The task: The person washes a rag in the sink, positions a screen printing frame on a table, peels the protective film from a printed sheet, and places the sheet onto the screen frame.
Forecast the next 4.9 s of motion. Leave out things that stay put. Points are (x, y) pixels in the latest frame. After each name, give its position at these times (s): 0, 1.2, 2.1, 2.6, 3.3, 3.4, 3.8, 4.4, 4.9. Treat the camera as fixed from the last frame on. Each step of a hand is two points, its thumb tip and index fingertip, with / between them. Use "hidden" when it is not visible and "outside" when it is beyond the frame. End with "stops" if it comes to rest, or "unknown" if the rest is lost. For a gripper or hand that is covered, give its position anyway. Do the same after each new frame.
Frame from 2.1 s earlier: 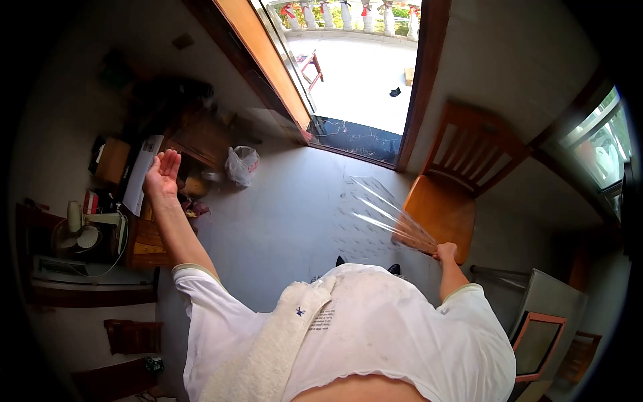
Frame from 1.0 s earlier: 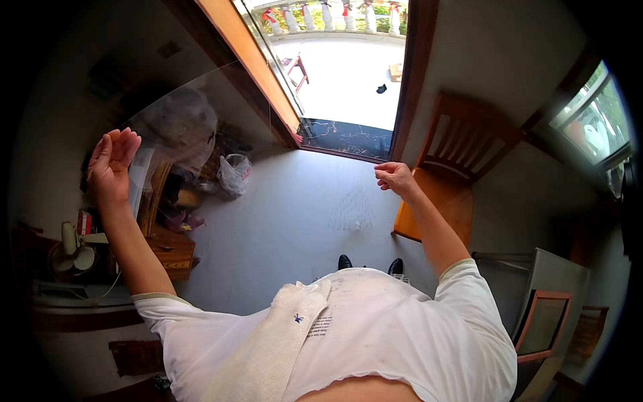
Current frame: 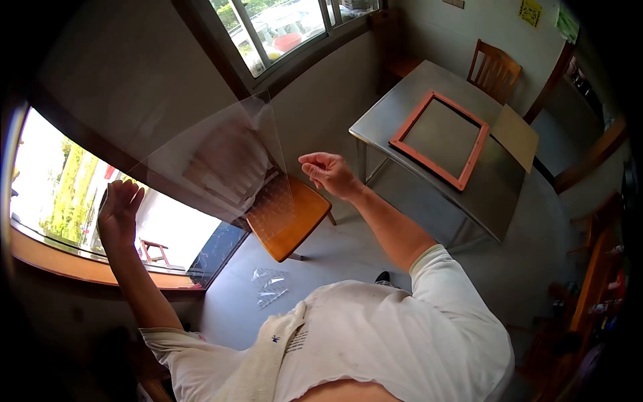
clear rigid pane: (213, 169) (355, 67) (456, 62) (452, 113) (445, 127) (445, 128) (446, 131) stops
left hand: (107, 189)/(117, 182) (269, 21)/(278, 21) (415, 19)/(420, 24) (429, 77)/(426, 81) (427, 95)/(422, 101) (428, 95)/(423, 102) (430, 100)/(426, 106) (428, 108)/(424, 114) (431, 108)/(426, 114)
right hand: (304, 167)/(300, 162) (405, 82)/(403, 84) (506, 70)/(504, 73) (491, 112)/(489, 114) (479, 134)/(478, 136) (479, 135)/(478, 138) (478, 138)/(477, 141) (476, 142)/(475, 144) (474, 146)/(475, 150)

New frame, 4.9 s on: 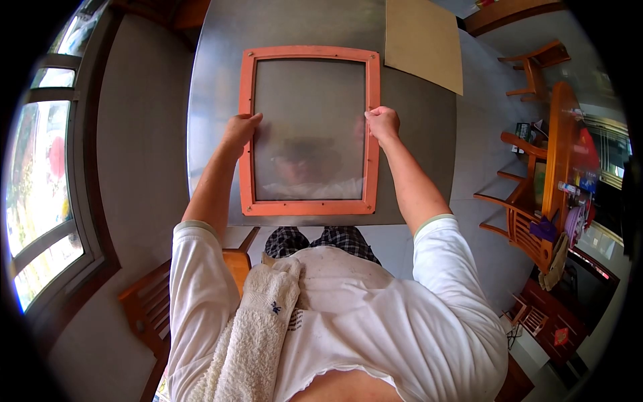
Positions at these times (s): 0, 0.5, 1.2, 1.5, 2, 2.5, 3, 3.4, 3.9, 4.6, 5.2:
left hand: (261, 114)/(258, 121) (265, 120)/(258, 130) (264, 122)/(259, 128) (261, 128)/(255, 128) (254, 194)/(234, 187) (256, 198)/(239, 197) (257, 201)/(240, 198) (257, 201)/(240, 197) (257, 202)/(239, 197) (256, 206)/(238, 195) (263, 220)/(258, 201)
right hand: (365, 113)/(369, 118) (366, 112)/(369, 117) (369, 117)/(372, 121) (375, 124)/(376, 128) (374, 186)/(386, 180) (358, 200)/(380, 190) (360, 199)/(379, 190) (359, 198)/(378, 190) (360, 200)/(378, 191) (361, 203)/(375, 197) (340, 214)/(351, 216)

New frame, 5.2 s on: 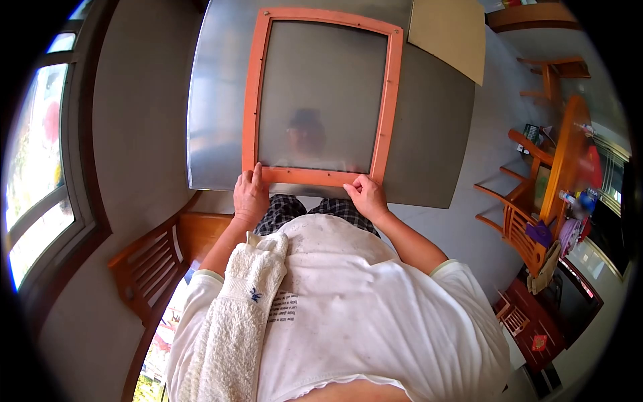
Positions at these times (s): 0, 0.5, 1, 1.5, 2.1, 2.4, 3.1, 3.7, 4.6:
left hand: (264, 186)/(260, 166) (260, 182)/(258, 167) (251, 127)/(237, 128) (255, 121)/(241, 128) (232, 157)/(224, 165) (275, 264)/(273, 268) (310, 336)/(313, 333) (343, 343)/(347, 340) (345, 361)/(345, 360)
right hand: (346, 187)/(356, 189) (385, 116)/(399, 120) (386, 78)/(400, 86) (387, 77)/(402, 84) (403, 91)/(410, 96) (382, 174)/(385, 173) (301, 237)/(284, 234) (253, 348)/(252, 345) outside

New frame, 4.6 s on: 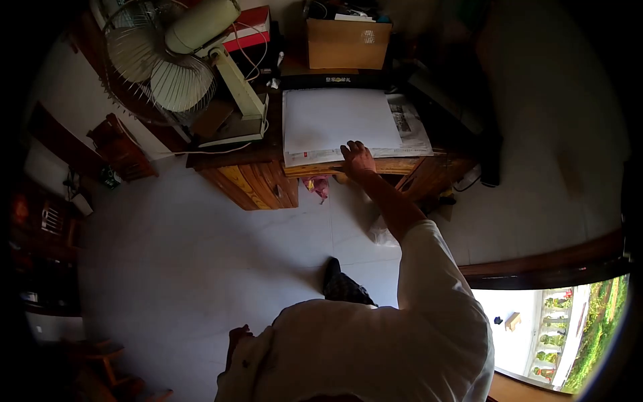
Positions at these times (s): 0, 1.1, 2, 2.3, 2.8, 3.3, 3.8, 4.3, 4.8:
portrait print with white back: (339, 120) (328, 65) (482, 212) (463, 376) outside outside outside hidden hidden
left hand: (247, 326)/(248, 330) (242, 228)/(240, 232) (356, 198)/(354, 200) (447, 345)/(441, 340) outside unknown
right hand: (346, 161)/(345, 151) (367, 55)/(365, 55) (546, 226)/(543, 226) outside outside outside unknown

